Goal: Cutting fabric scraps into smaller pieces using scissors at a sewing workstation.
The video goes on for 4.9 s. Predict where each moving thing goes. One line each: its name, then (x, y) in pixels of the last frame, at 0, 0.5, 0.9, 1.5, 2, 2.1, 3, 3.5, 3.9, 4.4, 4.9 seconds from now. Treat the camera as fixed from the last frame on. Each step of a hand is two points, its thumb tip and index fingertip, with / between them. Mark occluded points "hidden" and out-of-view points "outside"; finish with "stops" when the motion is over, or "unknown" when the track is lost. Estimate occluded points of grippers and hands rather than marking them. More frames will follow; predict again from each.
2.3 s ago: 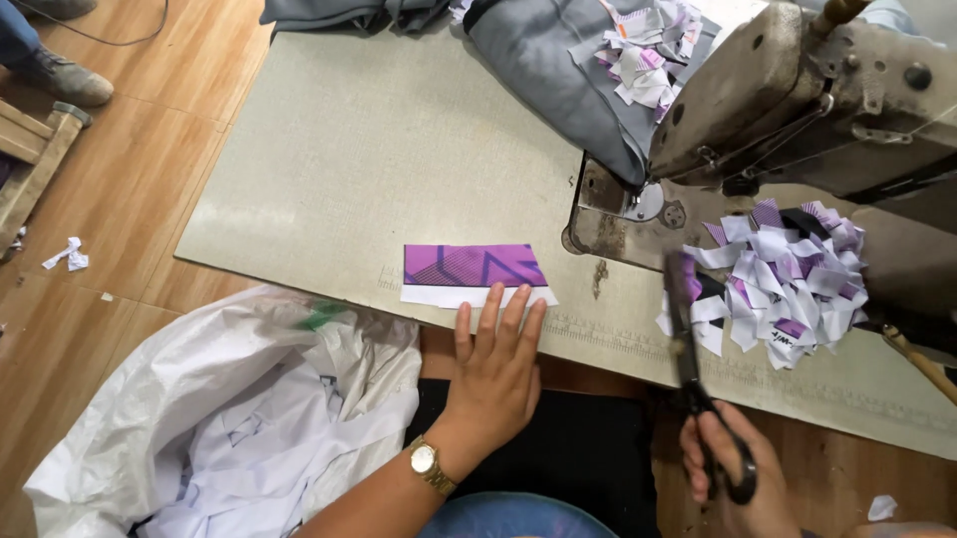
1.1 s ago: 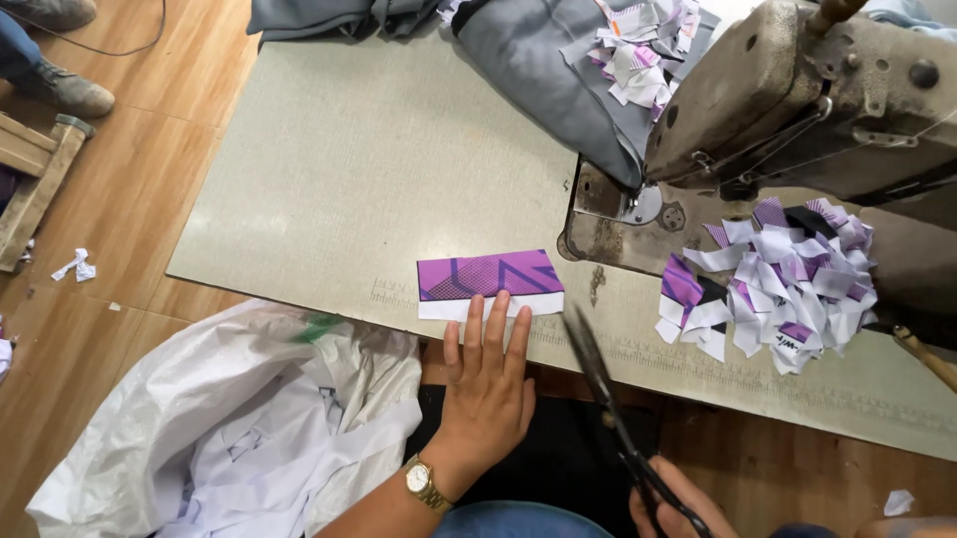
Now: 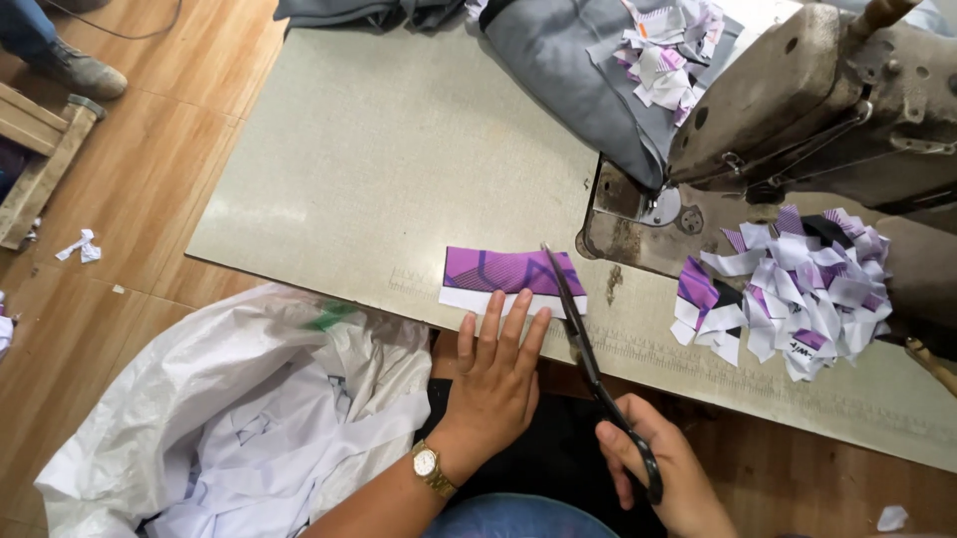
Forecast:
black tailor's scissors: (592, 374) (615, 382) (690, 388) (611, 434) (612, 409) (614, 407) (680, 426) (590, 421) (594, 430) (606, 432) (604, 406)
purple patterned fabric strip with white edge: (508, 281) (537, 276) (535, 281) (530, 284) (533, 285) (534, 285) (521, 283) (511, 279) (511, 278) stops
small purple and white fabric piece: hidden (604, 290) (668, 291) (673, 297) (673, 297) (673, 297) hidden hidden hidden hidden hidden
left hand: (529, 366)/(546, 310) (546, 381)/(569, 326) (552, 386)/(572, 320) (532, 375)/(551, 312) (531, 363)/(554, 313) (531, 361)/(554, 313) (516, 361)/(536, 310) stops
right hand: (599, 425)/(610, 443) (625, 433)/(625, 453) (701, 436)/(682, 449) (659, 524)/(641, 466) (621, 472)/(629, 490) (624, 467)/(629, 487) (704, 491)/(684, 496) (621, 497)/(603, 501) (640, 506)/(608, 479) (636, 508)/(620, 512) (630, 476)/(613, 490)

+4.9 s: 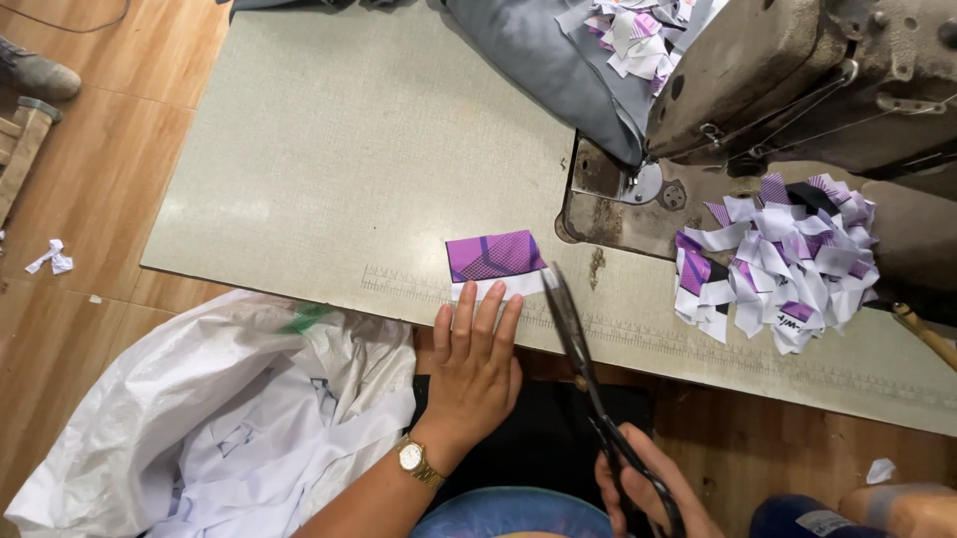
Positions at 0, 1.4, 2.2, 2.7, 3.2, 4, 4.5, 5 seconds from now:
black tailor's scissors: (591, 392) (586, 390) (587, 392) (566, 365) (665, 374) (572, 397) (564, 382) (582, 369)
right hand: (620, 461)/(603, 475) (632, 464)/(600, 457) (598, 448)/(611, 467) (576, 420)/(586, 433) (671, 415)/(663, 441) (602, 470)/(586, 478) (587, 444)/(584, 465) (594, 423)/(607, 438)

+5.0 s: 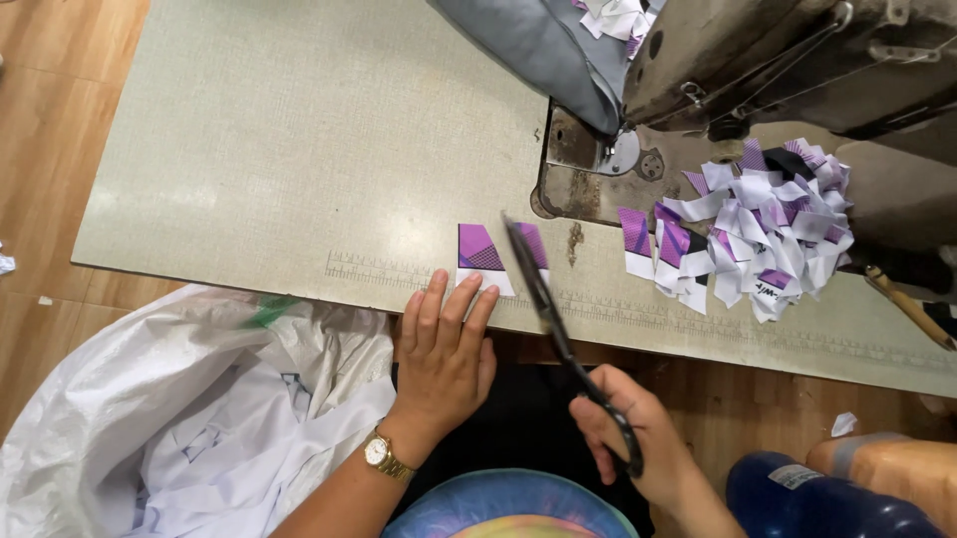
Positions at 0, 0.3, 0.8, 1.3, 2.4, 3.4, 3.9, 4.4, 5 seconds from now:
black tailor's scissors: (562, 348) (664, 340) (615, 336) (767, 328) (720, 266) (706, 268) stops
purple patterned fabric strip with white edge: (480, 259) (479, 246) (552, 204) (628, 205) stops
small purple and white fabric piece: (534, 254) (667, 243) (657, 264) (657, 264) hidden hidden hidden hidden hidden
white woven sack with green mark: (202, 412) (202, 412) (202, 412) (202, 412) (202, 412) (176, 469) (189, 476) stops
black fabric scrap: hidden hidden hidden hidden outside (103, 515) (165, 424) (305, 450) (147, 530)
bunch of white fabric scraps: (227, 448) (227, 448) (227, 448) (227, 448) (213, 479) (263, 445) (264, 449) (187, 493) (259, 473)
left hand: (482, 336)/(495, 289) (489, 347)/(484, 287) (302, 388)/(274, 346) (345, 433)/(335, 402) (324, 436)/(320, 396) (199, 426)/(193, 441) (208, 424)/(184, 433) (341, 457)/(310, 426) (160, 470)/(126, 441)
right hand: (576, 401)/(589, 415) (665, 386)/(663, 408) (637, 379)/(641, 399) (791, 382)/(769, 396) (709, 345)/(745, 309) (384, 460)/(371, 458) stops

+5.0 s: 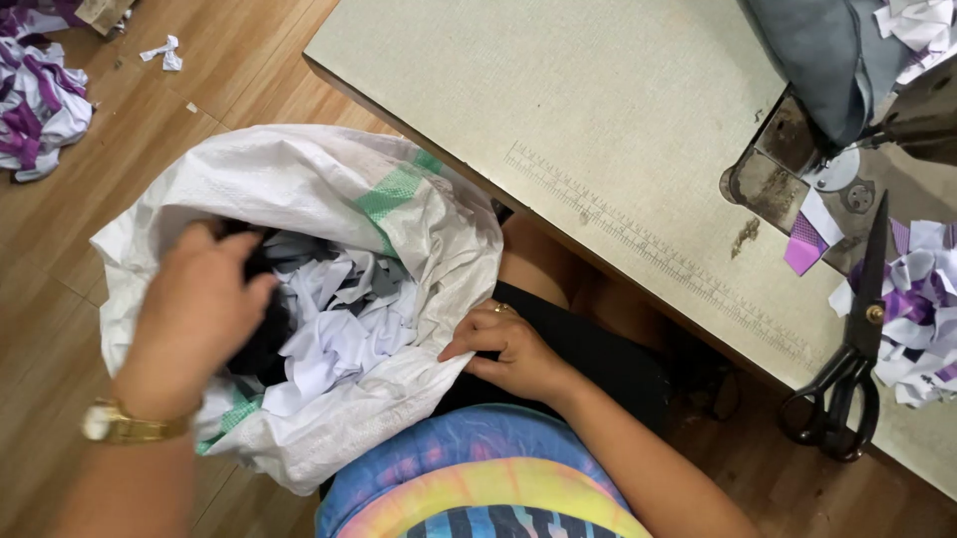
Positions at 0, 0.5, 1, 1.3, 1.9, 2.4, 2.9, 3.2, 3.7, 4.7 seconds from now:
white woven sack with green mark: (302, 302) (298, 301) (324, 305) (313, 310) (309, 310) (300, 309) (307, 307) (315, 294) (325, 302) (340, 391)
large white fabric with purple border: hidden hidden hidden hidden hidden hidden (326, 274) (305, 277) (253, 283) (312, 296)
black fabric scrap: (260, 321) (210, 355) stops
gray fabric strip: hidden (362, 269) (132, 231) (286, 299) (254, 376) stops
bunch of white fabric scraps: (341, 326) (358, 329) (289, 287) (344, 312) (328, 311) (297, 304) (223, 304) (350, 368) stops
left hand: (273, 282)/(254, 246) (373, 280)/(355, 264) (197, 257)/(186, 257) (298, 307)/(288, 248) unknown
right hand: (453, 364)/(443, 359) (458, 371)/(446, 357) (474, 370)/(463, 368) (463, 359)/(459, 319) (469, 322)/(492, 258) (461, 298)/(459, 274) (516, 285)/(515, 266) (518, 290)/(519, 271) (515, 278)/(515, 267) (474, 375)/(482, 364)

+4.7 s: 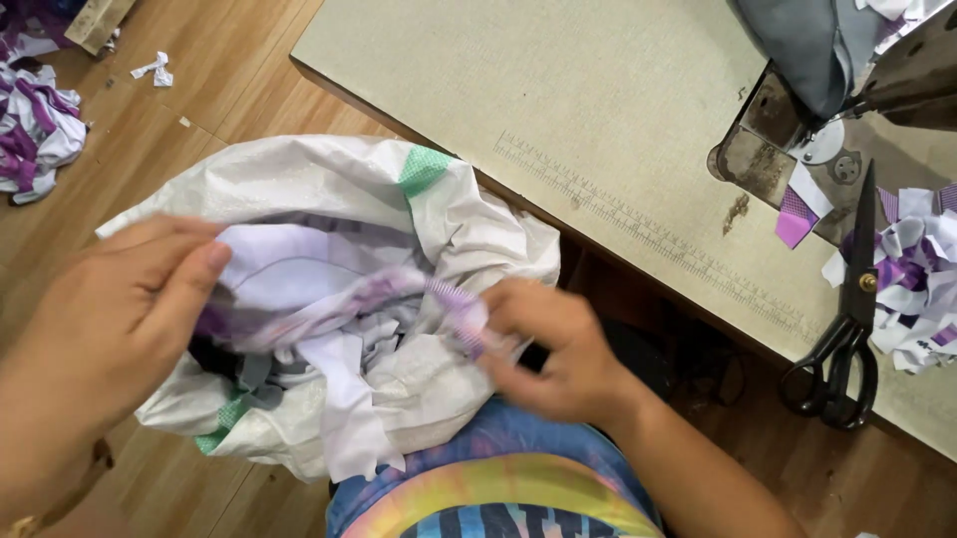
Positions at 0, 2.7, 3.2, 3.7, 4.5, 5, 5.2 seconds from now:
large white fabric with purple border: (314, 287) (403, 216) (560, 238) (532, 151) (549, 143) (558, 123) (540, 120)
right hand: (477, 355)/(485, 345) (737, 218)/(667, 202) outside/(947, 335) (781, 207)/(767, 225) (578, 320)/(565, 290) outside/(947, 412) (914, 425)/(943, 362)

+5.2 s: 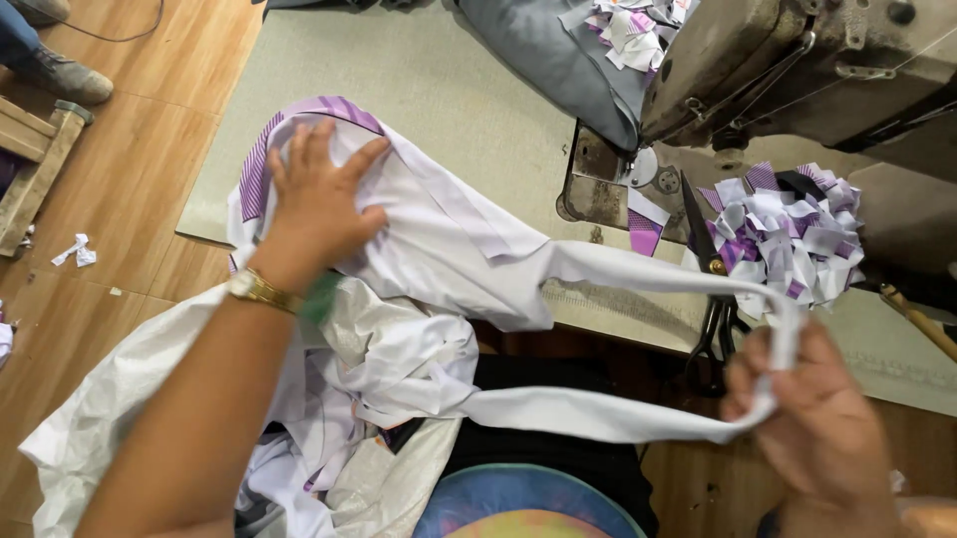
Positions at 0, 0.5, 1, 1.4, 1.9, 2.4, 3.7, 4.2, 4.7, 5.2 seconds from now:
black tailor's scissors: (715, 275) (715, 275) (715, 275) (713, 280) (697, 319) (543, 363) (505, 317) (493, 290) (484, 258) (482, 230)
large white fabric with purple border: (404, 221) (390, 220) (379, 213) (377, 212) (377, 206) (365, 196) (358, 199) stops
left hand: (382, 216)/(385, 140) (462, 257)/(488, 182) (451, 212)/(461, 135) (493, 225)/(499, 174) (514, 233)/(507, 163) (489, 193)/(486, 135) (489, 232)/(465, 129) (489, 234)/(461, 128) stops
right hand: (774, 384)/(774, 323) (744, 400)/(767, 319) (729, 359)/(744, 325) (709, 372)/(738, 340) (739, 435)/(731, 392) (638, 468)/(603, 484) (567, 405)/(552, 426) (553, 377)/(548, 402) (553, 341)/(532, 365) (544, 293)/(516, 329)

